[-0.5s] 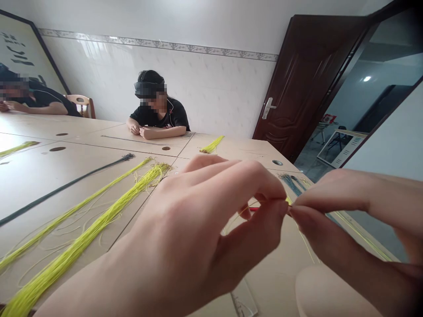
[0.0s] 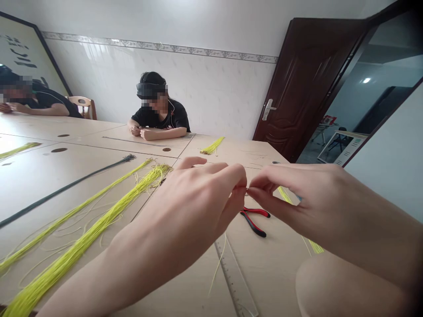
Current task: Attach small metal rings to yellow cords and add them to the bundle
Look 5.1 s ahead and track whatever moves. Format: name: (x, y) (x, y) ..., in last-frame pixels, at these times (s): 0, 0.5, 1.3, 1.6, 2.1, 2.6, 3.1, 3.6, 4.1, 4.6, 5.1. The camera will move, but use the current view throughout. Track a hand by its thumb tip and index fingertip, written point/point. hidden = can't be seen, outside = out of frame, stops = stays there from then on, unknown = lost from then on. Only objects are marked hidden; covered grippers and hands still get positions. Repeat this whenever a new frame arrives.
single yellow cord: (224, 245) (222, 260) (222, 259) (222, 258) (222, 258) (221, 257) (222, 259) (221, 268) (225, 228) (225, 224) (225, 224)
small metal ring: (247, 189) (251, 188) (259, 186) (257, 187) (256, 187) (255, 186) (262, 186) (275, 206) (245, 158) (239, 145) (241, 140)
left hand: (234, 192)/(240, 196) (245, 195)/(243, 208) (245, 195)/(247, 201) (245, 195)/(245, 203) (246, 200)/(245, 205) (234, 202)/(245, 203) (251, 202)/(248, 209) (244, 207)/(261, 217) (234, 163)/(235, 167) (237, 148)/(239, 161) (239, 150)/(234, 159)
right hand: (254, 188)/(260, 202) (256, 195)/(262, 205) (262, 192)/(257, 203) (261, 190)/(262, 202) (259, 193)/(265, 208) (258, 193)/(260, 205) (262, 199)/(266, 204) (280, 204)/(280, 206) (252, 155)/(253, 164) (243, 137)/(242, 151) (241, 142)/(245, 148)

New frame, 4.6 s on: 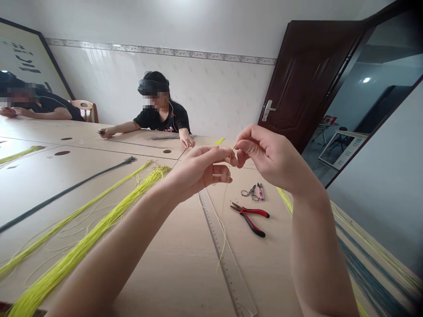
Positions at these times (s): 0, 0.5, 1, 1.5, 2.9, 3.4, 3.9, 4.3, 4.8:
single yellow cord: (221, 224) (221, 223) (221, 227) (222, 228) (222, 230) (222, 232) (222, 233) (219, 249) (221, 250)
small metal ring: (234, 148) (236, 143) hidden hidden (242, 156) hidden hidden hidden hidden
left hand: (233, 151)/(234, 163) (234, 152)/(230, 161) (237, 160)/(236, 168) (239, 164)/(239, 170) (237, 164)/(237, 168) (237, 164)/(235, 172) (214, 195)/(214, 198) (220, 224)/(218, 228) (221, 228)/(220, 231)
right hand: (238, 140)/(238, 153) (235, 145)/(240, 151) (246, 155)/(239, 159) (245, 154)/(242, 160) (248, 156)/(252, 166) (249, 155)/(249, 166) (218, 188)/(222, 198) (223, 219)/(224, 224) (223, 226)/(223, 227)

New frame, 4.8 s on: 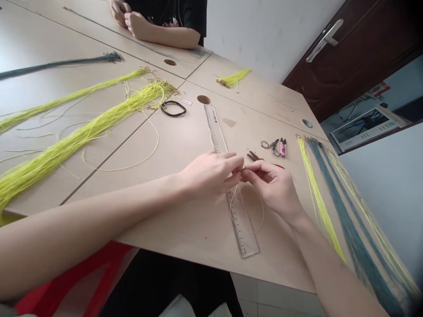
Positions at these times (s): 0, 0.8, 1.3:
small metal ring: hidden (247, 174) (259, 177)
left hand: (238, 175)/(235, 178) (244, 178)/(241, 183) (262, 179)/(253, 185)
right hand: (243, 174)/(240, 174) (253, 174)/(252, 182) (270, 171)/(264, 183)

